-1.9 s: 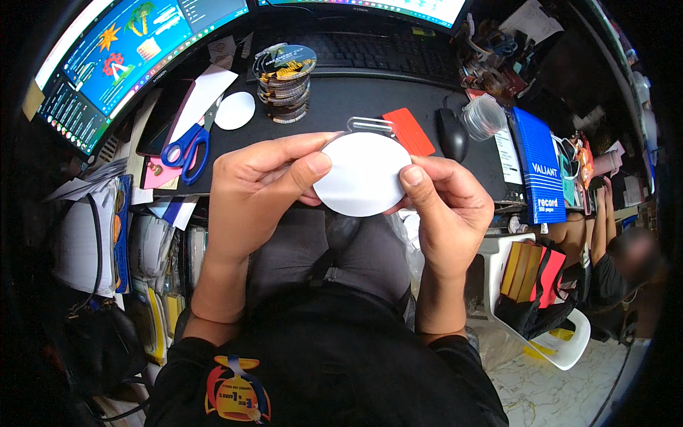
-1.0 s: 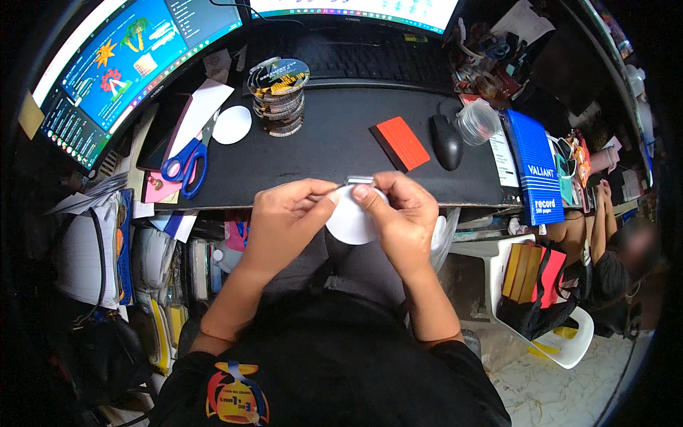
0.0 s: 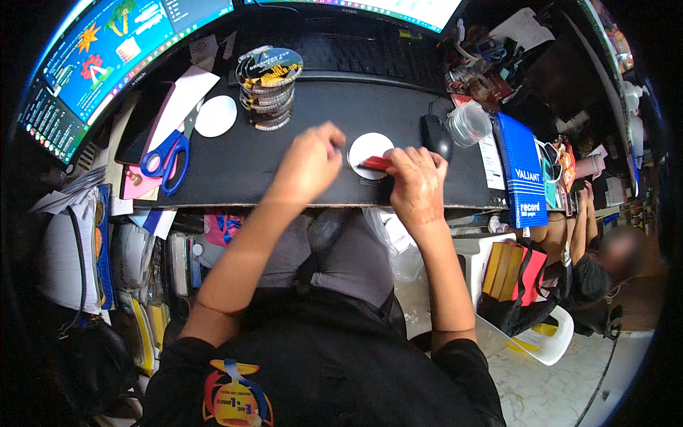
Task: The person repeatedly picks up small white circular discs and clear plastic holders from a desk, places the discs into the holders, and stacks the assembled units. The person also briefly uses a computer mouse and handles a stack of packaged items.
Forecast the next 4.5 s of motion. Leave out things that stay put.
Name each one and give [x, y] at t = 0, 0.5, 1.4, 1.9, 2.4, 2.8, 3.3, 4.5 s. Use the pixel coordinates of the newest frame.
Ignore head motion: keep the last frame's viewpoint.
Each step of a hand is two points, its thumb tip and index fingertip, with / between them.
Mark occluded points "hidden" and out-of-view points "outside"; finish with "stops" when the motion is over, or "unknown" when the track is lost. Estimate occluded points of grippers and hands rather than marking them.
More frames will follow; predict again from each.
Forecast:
orange squeegee card: [378, 163] [374, 159] [374, 164] [381, 116] stops
round acrylic medal with sticker: [370, 156] [369, 164] [368, 159] [368, 159] [367, 189] [307, 106] [278, 68] hidden
stack of printed acrylic medals: [269, 96] [269, 96] [269, 96] [269, 96] [269, 96] [269, 96] [269, 96] [288, 90]
round sticker backing paper: hidden hidden [387, 224] [383, 216] [411, 243] hidden hidden hidden
left hand: [343, 152]/[342, 142] [371, 153]/[366, 144] [375, 222]/[372, 210] [371, 211]/[363, 202] [376, 217]/[384, 183] [289, 76]/[279, 73] [243, 34]/[282, 45] [255, 45]/[293, 63]
right hand: [401, 169]/[390, 155] [397, 172]/[384, 153] [396, 161]/[390, 151] [394, 193]/[403, 146] [407, 256]/[413, 226] [295, 141]/[328, 65] [260, 94]/[300, 49] [261, 71]/[296, 41]

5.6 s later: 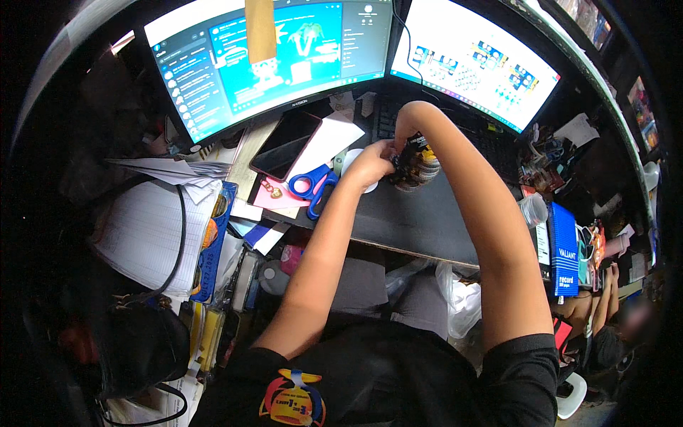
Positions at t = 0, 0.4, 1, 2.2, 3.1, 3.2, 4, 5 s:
left hand: [395, 168]/[397, 143] [400, 169]/[400, 146] [400, 165]/[399, 151] [401, 169]/[399, 154] [395, 181]/[401, 154] [396, 180]/[400, 155] [394, 103]/[414, 120] [445, 159]/[452, 141]
right hand: [399, 156]/[409, 144] [403, 153]/[410, 140] [406, 157]/[413, 139] [406, 160]/[410, 143] [409, 188]/[431, 168] [408, 187]/[430, 167] [392, 174]/[437, 144] [522, 208]/[544, 201]

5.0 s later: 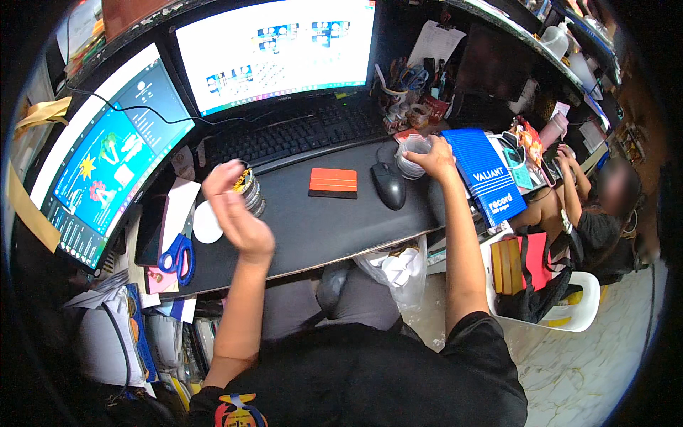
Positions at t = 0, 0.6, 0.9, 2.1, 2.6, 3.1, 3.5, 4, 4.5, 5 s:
clear round acrylic medal: [416, 147] [390, 205] [417, 242] [274, 269] [226, 233] [290, 226] [299, 226] [300, 227] [303, 225] [318, 222]
white round sticker: [208, 222] [208, 222] [208, 222] [209, 216] [230, 238] [294, 223] [302, 224] [304, 224] [313, 224] [321, 224]
left hand: [223, 193]/[232, 167] [368, 166]/[408, 179] [412, 213]/[440, 221] [245, 252]/[277, 249] [225, 246]/[218, 205] [303, 243]/[294, 195] [312, 245]/[298, 190] [315, 246]/[301, 192] [321, 232]/[305, 183] [318, 219]/[304, 200]
right hand: [405, 157]/[432, 135] [396, 219]/[436, 164] [492, 222]/[468, 171] [213, 226]/[210, 222] [242, 271]/[227, 257] [316, 210]/[310, 187] [323, 213]/[319, 186] [330, 222]/[321, 187] [333, 229]/[343, 214] [333, 227]/[343, 191]

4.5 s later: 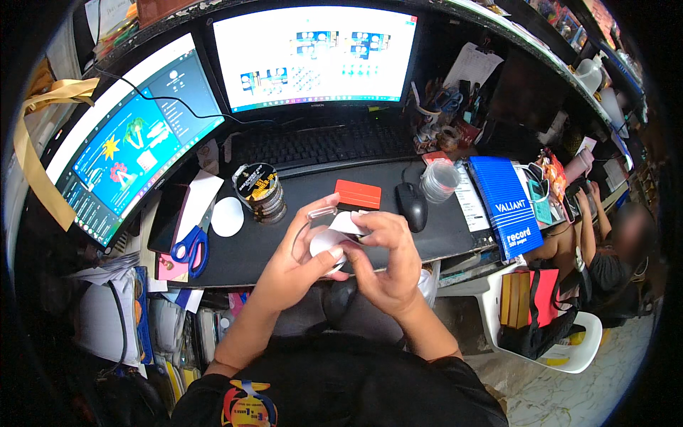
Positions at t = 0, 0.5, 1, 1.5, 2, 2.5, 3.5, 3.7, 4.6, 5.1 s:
clear round acrylic medal: [323, 240] [338, 238] [350, 242] [352, 245] [352, 248] [347, 248] [345, 239] [346, 240] [344, 238] [335, 270]
white round sticker: [333, 240] [340, 242] [350, 246] [349, 248] [348, 251] [344, 251] [343, 240] [344, 242] [343, 239] [335, 271]
left hand: [340, 250]/[330, 198] [339, 236]/[327, 215] [331, 236]/[324, 217] [322, 240]/[319, 216] [323, 243]/[320, 218] [318, 240]/[316, 220] [315, 227]/[317, 208] [315, 228]/[316, 208] [316, 224]/[317, 210] [321, 248]/[321, 242]
right hand: [351, 248]/[364, 235] [352, 245]/[367, 211] [378, 240]/[373, 228] [382, 246]/[378, 231] [383, 249]/[379, 232] [378, 249]/[374, 233] [375, 239]/[370, 222] [377, 241]/[373, 225] [369, 234]/[368, 227] [337, 239]/[338, 242]

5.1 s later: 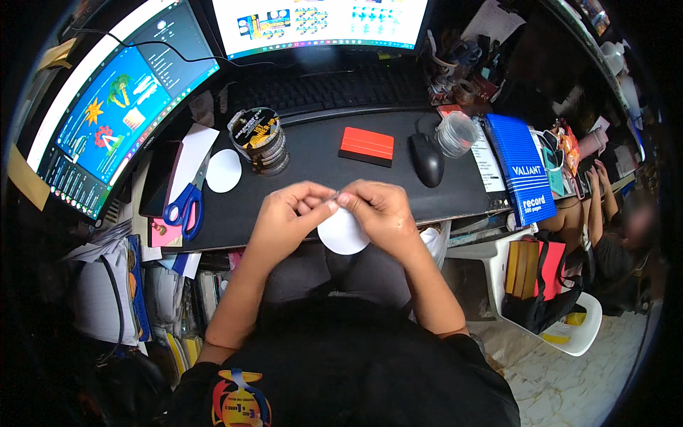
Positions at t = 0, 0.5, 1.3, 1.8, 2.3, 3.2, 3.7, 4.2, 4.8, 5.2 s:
orange squeegee card: [366, 146] [361, 134] [335, 199] [336, 183] [347, 193] [356, 148] stops
clear round acrylic medal: [344, 226] [343, 196] [347, 196] [339, 192] [339, 192] [358, 195] [257, 135] [257, 124] stops
white round sticker: [344, 227] [343, 195] [347, 196] [339, 192] [339, 192] [358, 195] [257, 135] [257, 124] stops
clear round acrylic medal: hidden hidden hidden hidden hidden hidden hidden [461, 129] [398, 188] [423, 235]
round sticker backing paper: hidden hidden hidden [339, 162] [320, 200] [431, 239] hidden hidden hidden hidden
left hand: [329, 201]/[328, 195] [333, 228]/[311, 185] [350, 187]/[345, 173] [327, 169]/[322, 164] [302, 213]/[293, 211] [375, 242]/[378, 193] [271, 120]/[249, 112] [243, 105]/[226, 96] [374, 141]/[412, 156] [421, 206]/[449, 223]
right hand: [347, 191]/[348, 194] [370, 147]/[379, 125] [373, 201]/[359, 193] [367, 185]/[354, 176] [372, 193]/[361, 180] [442, 240]/[444, 237] [416, 249]/[433, 234] [466, 140]/[485, 135] [393, 216]/[430, 155] [474, 223]/[456, 172]

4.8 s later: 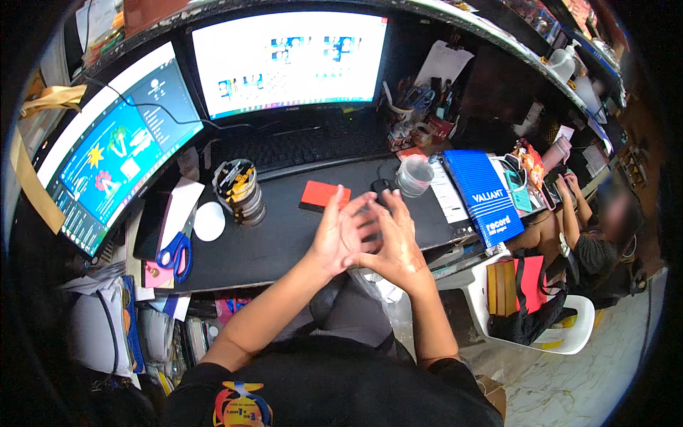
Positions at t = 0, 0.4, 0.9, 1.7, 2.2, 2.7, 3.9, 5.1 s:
clear round acrylic medal: [361, 230] [390, 269] [229, 301] [216, 275] [258, 256] [272, 253] [284, 246] [282, 244]
white round sticker: [209, 221] [209, 221] [209, 221] [233, 271] [269, 257] [280, 256] [296, 246] [298, 238]
left hand: [335, 190]/[371, 200] [384, 244]/[412, 255] [212, 277]/[239, 276] [202, 271]/[215, 246] [274, 274]/[255, 225] [291, 271]/[260, 222] [282, 250]/[269, 223] [254, 248]/[261, 223]
right hand: [358, 254]/[385, 197] [424, 249]/[407, 209] [232, 239]/[217, 226] [248, 264]/[231, 267] [279, 249]/[271, 223] [294, 250]/[290, 222] [300, 243]/[304, 226] [308, 232]/[308, 224]

